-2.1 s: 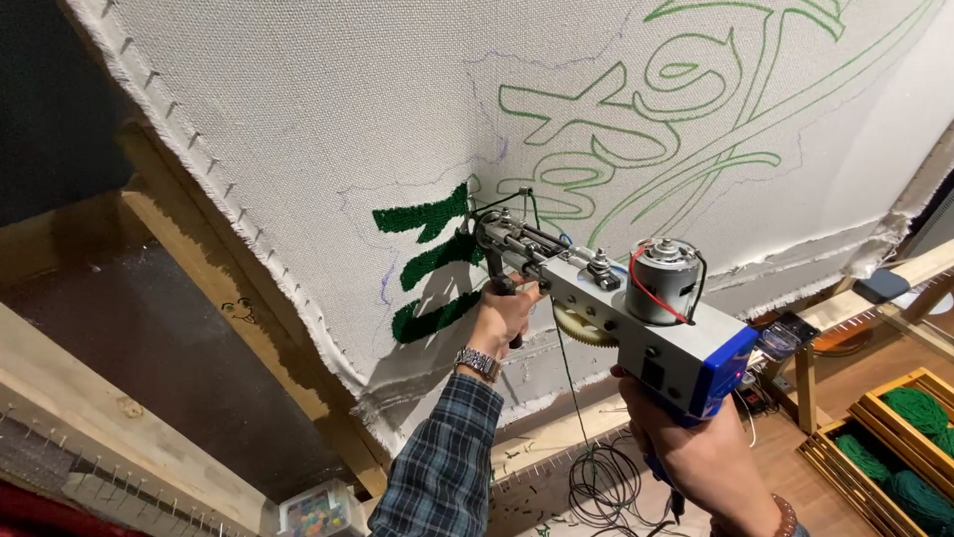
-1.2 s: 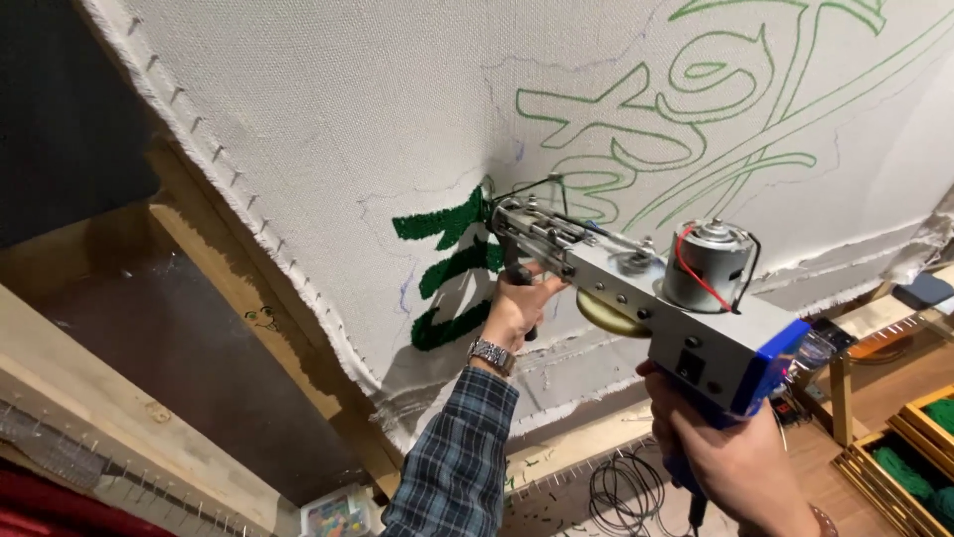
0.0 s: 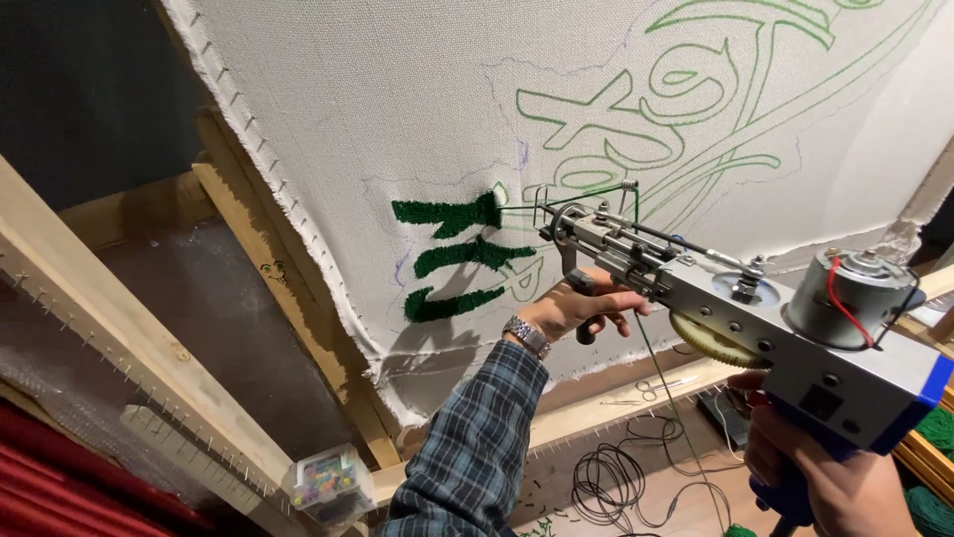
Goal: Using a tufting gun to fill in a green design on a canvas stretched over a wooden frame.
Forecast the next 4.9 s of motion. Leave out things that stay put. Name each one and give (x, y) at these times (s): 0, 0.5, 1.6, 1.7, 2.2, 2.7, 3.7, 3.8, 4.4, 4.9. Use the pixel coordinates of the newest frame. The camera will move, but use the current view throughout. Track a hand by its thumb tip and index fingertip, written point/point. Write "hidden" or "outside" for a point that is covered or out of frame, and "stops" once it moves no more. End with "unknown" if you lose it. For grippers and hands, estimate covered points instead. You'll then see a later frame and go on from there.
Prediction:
silver and blue tufting gun: (748, 331) (737, 335) (751, 340) (752, 339) (754, 342) (731, 338) (687, 439) (662, 425) (652, 451) (638, 453)
green yarn strand: (653, 355) (628, 365) (634, 355) (634, 355) (634, 355) (634, 355) (624, 498) (627, 505) (846, 329) (889, 300)
left hand: (641, 302)/(644, 314) (626, 316)/(628, 321) (507, 228)/(493, 225) (501, 224)/(493, 222) (527, 273)/(521, 268) (593, 323)/(597, 294) (576, 371)/(571, 375) (564, 363)/(554, 355) (554, 406)/(553, 413) (545, 415)/(541, 420)
right hand: (753, 413)/(728, 393) (753, 425)/(729, 396) (764, 417)/(743, 393) (765, 425)/(750, 401) (766, 425)/(759, 411) (744, 424)/(727, 404) (773, 471)/(773, 480) (772, 480)/(775, 493) (860, 302)/(848, 308) (922, 218)/(909, 219)

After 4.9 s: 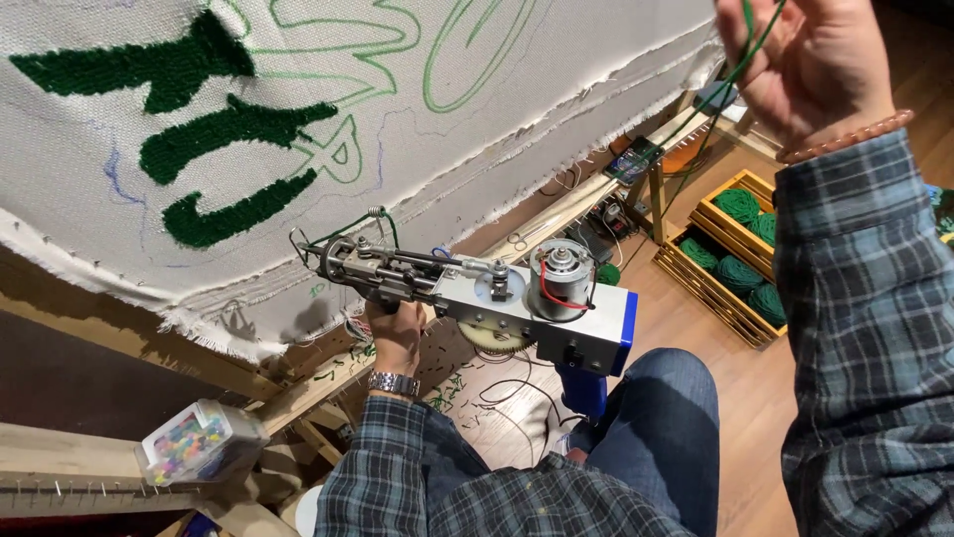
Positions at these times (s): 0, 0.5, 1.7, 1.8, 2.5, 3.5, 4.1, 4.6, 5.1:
silver and blue tufting gun: (510, 310) (503, 286) (536, 215) (537, 213) (547, 158) (475, 133) (446, 128) (443, 116) (465, 118)
green yarn strand: (733, 78) (592, 227) (423, 299) (423, 299) (423, 299) (423, 299) (423, 299) (423, 299) (388, 196)
left hand: (411, 301)/(406, 310) (398, 285)/(406, 289) (425, 240)/(428, 250) (427, 235)/(425, 239) (418, 160)/(414, 164) (386, 136)/(388, 141) (375, 129)/(359, 126) (362, 108)/(363, 115) (377, 122)/(369, 113)
right hand: outside (600, 244)/(586, 224) (553, 284)/(559, 284) (555, 285)/(556, 282) (558, 247)/(552, 226) (483, 223)/(482, 194) (454, 219)/(449, 198) (446, 205)/(445, 188) (470, 205)/(463, 184)

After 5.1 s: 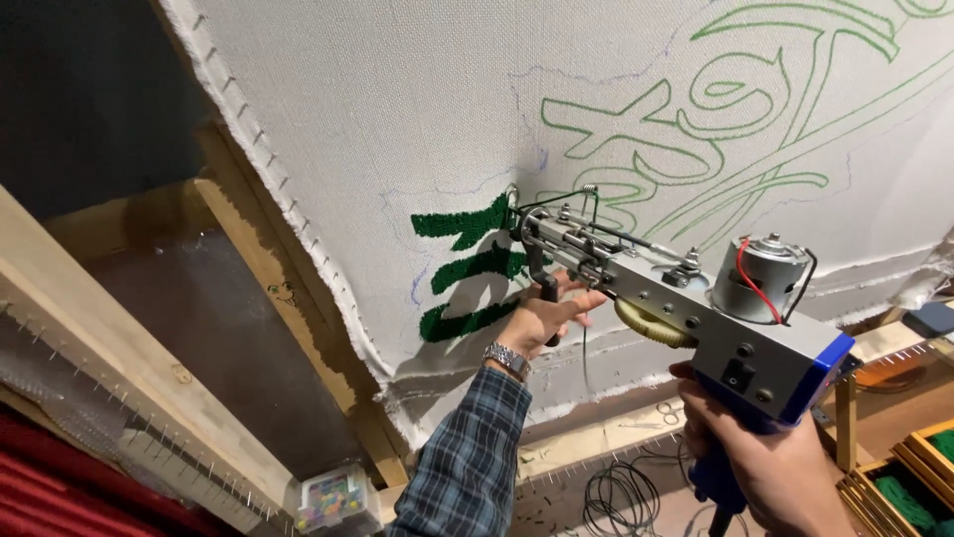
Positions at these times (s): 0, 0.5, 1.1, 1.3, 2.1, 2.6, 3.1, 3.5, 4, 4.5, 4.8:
silver and blue tufting gun: (686, 313) (776, 363) (743, 360) (733, 355) (665, 321) (646, 318) (643, 320) (646, 310) (664, 314) (737, 354) (771, 369)
green yarn strand: (584, 351) (633, 392) (634, 409) (625, 409) (583, 364) (583, 364) (583, 364) (583, 364) (583, 364) (638, 411) (675, 437)
left hand: (600, 295)/(586, 281) (650, 331)/(658, 336) (637, 336)/(639, 350) (632, 336)/(634, 348) (597, 302)/(590, 308) (581, 296)/(569, 310) (582, 291)/(573, 299) (580, 284)/(575, 292) (590, 287)/(596, 287) (633, 327)/(638, 334) (652, 339)/(655, 337)
right hand: (688, 394)/(678, 371) (787, 455)/(762, 424) (764, 452)/(741, 427) (753, 444)/(731, 423) (670, 396)/(661, 374) (641, 382)/(658, 419) (645, 383)/(638, 370) (643, 377)/(658, 401) (660, 385)/(649, 363) (755, 441)/(733, 405) (792, 472)/(755, 420)

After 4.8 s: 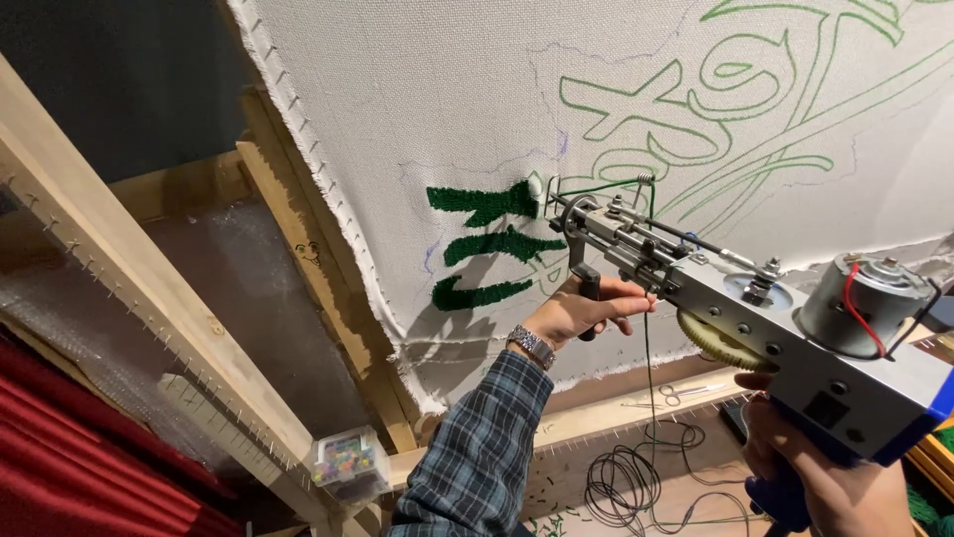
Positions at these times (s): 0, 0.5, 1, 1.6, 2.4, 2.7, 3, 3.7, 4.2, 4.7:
silver and blue tufting gun: (757, 331) (718, 328) (714, 326) (704, 320) (641, 287) (648, 287) (651, 279) (751, 320) (789, 337) (802, 348)
green yarn strand: (648, 358) (611, 362) (599, 346) (598, 342) (578, 284) (578, 284) (578, 284) (634, 315) (671, 337) (691, 357)
left hand: (648, 305)/(652, 306) (634, 313)/(638, 316) (628, 314)/(627, 309) (624, 307)/(616, 298) (583, 275)/(573, 279) (587, 266)/(585, 264) (586, 253)/(589, 265) (640, 289)/(644, 304) (651, 300)/(642, 277) (544, 225)/(531, 218)
right hand: (768, 420)/(740, 378) (733, 410)/(713, 375) (723, 409)/(712, 375) (710, 393)/(699, 365) (631, 343)/(643, 369) (645, 365)/(664, 348) (643, 344)/(651, 360) (753, 394)/(733, 371) (782, 420)/(751, 400) (798, 428)/(784, 417)

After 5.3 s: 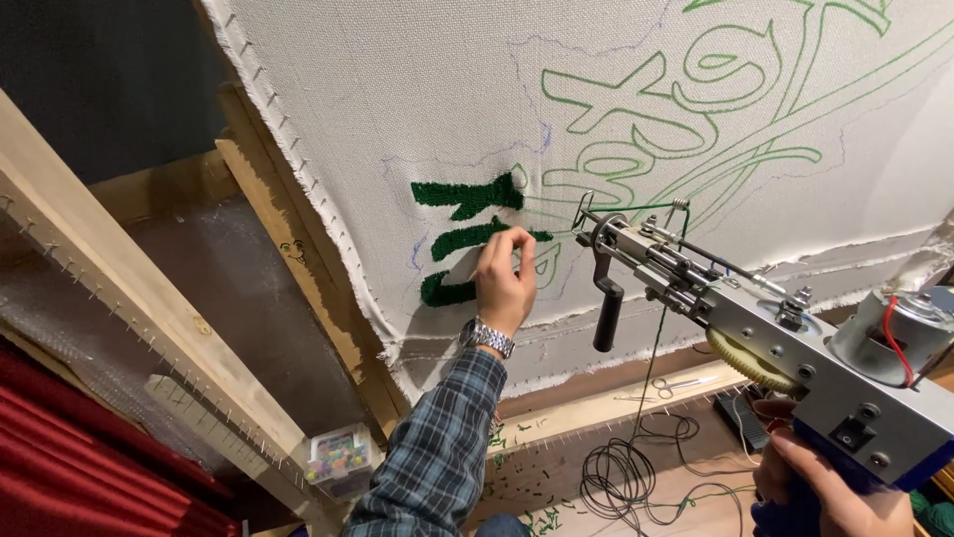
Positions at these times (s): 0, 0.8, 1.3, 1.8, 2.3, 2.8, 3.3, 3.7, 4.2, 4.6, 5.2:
silver and blue tufting gun: (781, 349) (738, 344) (716, 330) (696, 318) (666, 305) (627, 285) (626, 282) (630, 280) (635, 270) (682, 287) (753, 326)
green yarn strand: (653, 358) (653, 358) (592, 355) (583, 351) (569, 331) (569, 331) (569, 331) (569, 331) (569, 331) (597, 324) (625, 352)
left hand: (529, 243)/(531, 241) (623, 322)/(617, 292) (622, 303)/(620, 311) (616, 299)/(612, 299) (597, 283)/(590, 290) (573, 268)/(567, 266) (574, 263)/(567, 270) (570, 261)/(576, 264) (575, 245)/(572, 244) (597, 277)/(602, 273) (639, 303)/(651, 304)
right hand: (777, 430)/(753, 409) (746, 429)/(726, 399) (720, 405)/(704, 382) (702, 389)/(690, 371) (663, 377)/(659, 352) (620, 354)/(616, 348) (619, 342)/(615, 329) (620, 351)/(629, 340) (629, 346)/(636, 333) (678, 359)/(667, 333) (761, 416)/(769, 415)

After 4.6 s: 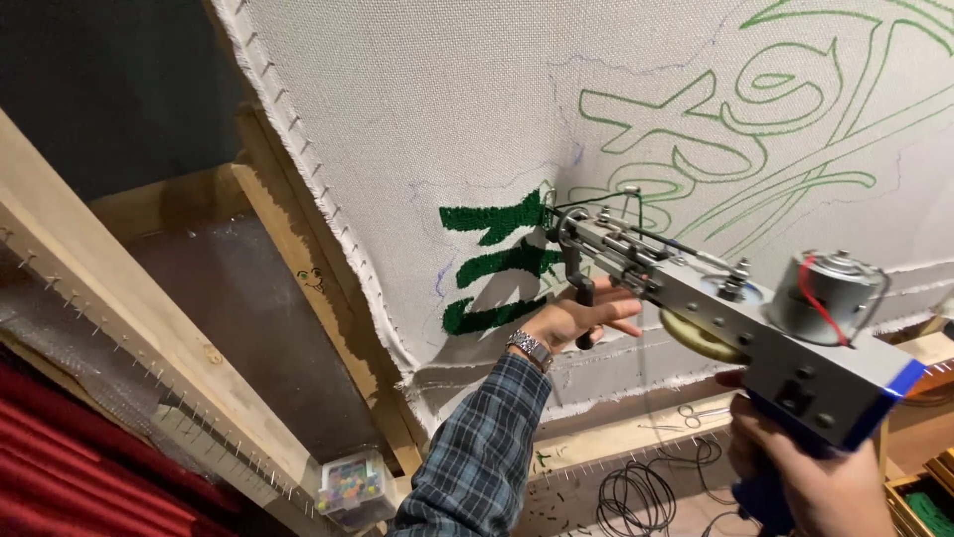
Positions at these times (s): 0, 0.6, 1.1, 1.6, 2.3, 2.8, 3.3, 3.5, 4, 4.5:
silver and blue tufting gun: (736, 325) (818, 371) (777, 366) (767, 359) (680, 317) (673, 310) (681, 302) (694, 306) (798, 356) (858, 382)
green yarn strand: (644, 365) (676, 399) (661, 397) (658, 395) (639, 378) (639, 378) (639, 378) (639, 378) (712, 396) (811, 451)
left hand: (638, 308)/(640, 302) (686, 340)/(697, 339) (668, 340)/(673, 352) (658, 339)/(661, 337) (611, 291)/(596, 298) (607, 280)/(601, 295) (612, 266)/(608, 274) (611, 273)/(619, 283) (687, 321)/(693, 339) (636, 302)/(633, 300)
right hand: (738, 410)/(722, 377) (829, 475)/(838, 473) (791, 457)/(769, 424) (775, 449)/(759, 416) (684, 389)/(671, 368) (675, 385)/(670, 385) (681, 375)/(675, 365) (694, 380)/(683, 362) (816, 453)/(782, 413) (865, 480)/(829, 445)

